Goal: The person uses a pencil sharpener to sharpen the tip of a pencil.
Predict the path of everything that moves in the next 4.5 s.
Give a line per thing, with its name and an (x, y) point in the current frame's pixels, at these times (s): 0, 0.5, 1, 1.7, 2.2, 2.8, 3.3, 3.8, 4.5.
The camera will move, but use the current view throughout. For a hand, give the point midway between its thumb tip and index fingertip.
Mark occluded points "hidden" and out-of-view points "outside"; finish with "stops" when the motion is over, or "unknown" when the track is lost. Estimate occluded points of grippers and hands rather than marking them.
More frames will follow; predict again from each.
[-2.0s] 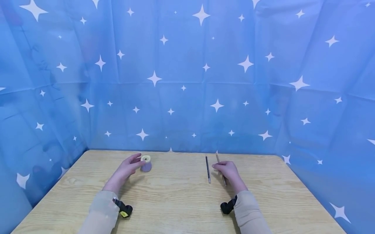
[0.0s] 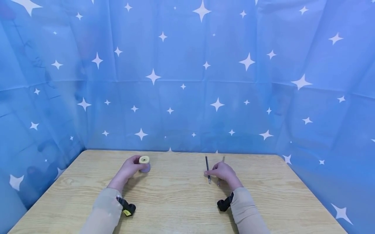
purple and yellow pencil sharpener: (145, 164) (143, 164) (142, 163) (145, 161) (146, 162) (146, 160) (146, 155) (149, 151) (152, 151)
dark blue pencil: (208, 170) (208, 169) (208, 169) (208, 170) (207, 170) (204, 157) (203, 151) (199, 146) (189, 151)
left hand: (151, 162) (150, 162) (148, 160) (150, 159) (152, 160) (152, 157) (152, 152) (156, 149) (160, 150)
right hand: (215, 174) (216, 175) (216, 170) (215, 174) (216, 174) (212, 164) (213, 157) (210, 152) (202, 156)

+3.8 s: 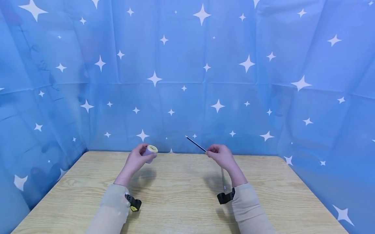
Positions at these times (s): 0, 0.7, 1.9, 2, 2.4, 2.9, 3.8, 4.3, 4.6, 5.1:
purple and yellow pencil sharpener: (150, 152) (153, 152) (155, 152) (156, 153) (157, 152) (158, 153) (163, 154) (165, 155) stops
dark blue pencil: (200, 147) (190, 152) (185, 154) stops
left hand: (157, 150) (161, 151) (165, 152) (165, 152) (166, 152) (168, 153) (172, 155) (172, 155) stops
right hand: (211, 153) (203, 157) (199, 157) (199, 157) (198, 158) (197, 158) (196, 156) stops

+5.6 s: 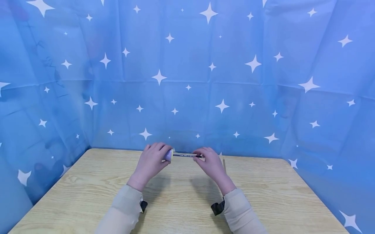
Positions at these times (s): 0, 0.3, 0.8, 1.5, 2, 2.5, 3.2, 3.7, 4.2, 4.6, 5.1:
left hand: (176, 156) (174, 155) (174, 154) (173, 154) (173, 154) (173, 153) stops
right hand: (198, 156) (202, 155) (204, 155) (203, 154) (204, 154) (204, 154) (206, 154) (206, 153) stops

